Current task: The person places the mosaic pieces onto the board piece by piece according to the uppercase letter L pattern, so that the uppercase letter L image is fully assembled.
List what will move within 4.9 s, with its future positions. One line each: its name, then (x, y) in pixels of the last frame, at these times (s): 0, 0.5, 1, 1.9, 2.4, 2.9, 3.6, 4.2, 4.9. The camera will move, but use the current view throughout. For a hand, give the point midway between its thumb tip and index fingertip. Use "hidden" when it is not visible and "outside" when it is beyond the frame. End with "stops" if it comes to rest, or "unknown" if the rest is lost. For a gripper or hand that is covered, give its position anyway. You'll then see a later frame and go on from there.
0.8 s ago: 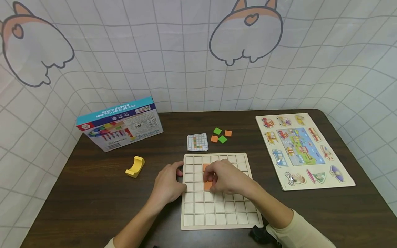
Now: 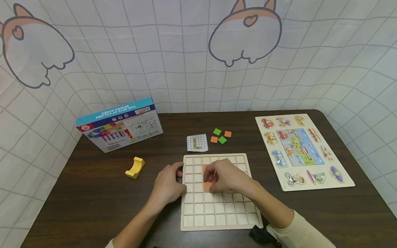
right hand: (208, 184) (209, 181) (211, 176) (219, 160) (223, 149) (224, 144) (222, 141) stops

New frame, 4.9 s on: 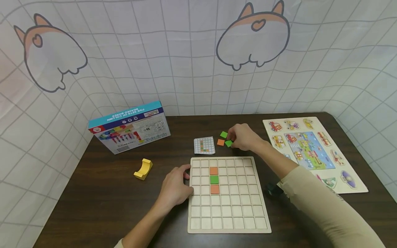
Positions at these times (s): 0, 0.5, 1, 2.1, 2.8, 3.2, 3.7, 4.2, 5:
green square mosaic tile: (229, 143) (229, 143) (229, 143) (232, 144) (233, 150) (233, 155) (232, 162) (230, 169) (226, 179)
right hand: (228, 143) (228, 143) (228, 143) (231, 145) (233, 151) (233, 155) (232, 162) (231, 170) (227, 179)

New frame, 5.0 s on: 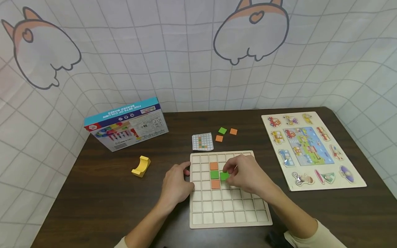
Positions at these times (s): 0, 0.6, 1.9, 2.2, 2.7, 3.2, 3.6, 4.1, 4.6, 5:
green square mosaic tile: (225, 176) (222, 184) (217, 194) stops
right hand: (225, 176) (221, 183) (218, 193) (218, 193) (218, 193) (219, 192) (220, 189) (222, 185) (224, 181) (225, 176)

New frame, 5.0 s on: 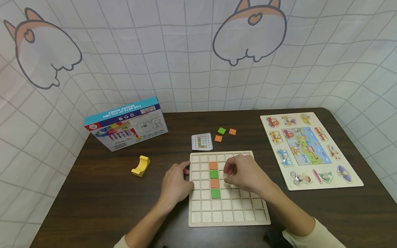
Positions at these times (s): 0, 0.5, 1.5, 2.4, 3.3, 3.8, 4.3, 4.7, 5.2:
right hand: (225, 176) (225, 162) (232, 133) (230, 132) (230, 132) (229, 132) (230, 133) (230, 134) (231, 138)

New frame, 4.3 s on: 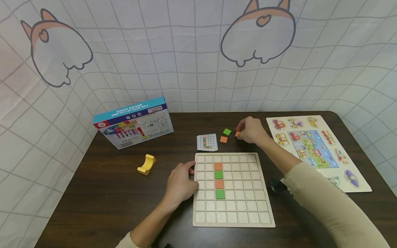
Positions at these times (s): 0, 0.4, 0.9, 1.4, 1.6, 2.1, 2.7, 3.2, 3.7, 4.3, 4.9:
orange square mosaic tile: (238, 134) (238, 136) (238, 139) (240, 141) (239, 141) (240, 145) (239, 149) (237, 152) (236, 156) (234, 164) (231, 170)
right hand: (236, 134) (235, 136) (237, 139) (238, 140) (238, 141) (238, 143) (237, 149) (235, 152) (234, 157) (231, 165) (228, 171)

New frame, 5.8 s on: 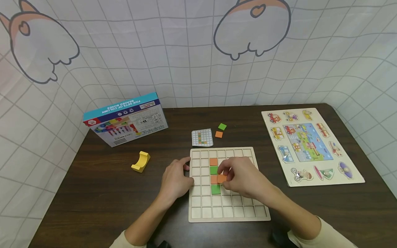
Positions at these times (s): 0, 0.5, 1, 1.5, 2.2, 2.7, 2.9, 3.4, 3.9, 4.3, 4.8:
orange square mosaic tile: (221, 178) (219, 184) (217, 188) (217, 191) (217, 199) stops
right hand: (220, 178) (217, 184) (215, 189) (216, 191) (218, 197) (218, 197) (218, 197) (218, 196) (217, 197) (217, 196) (217, 192)

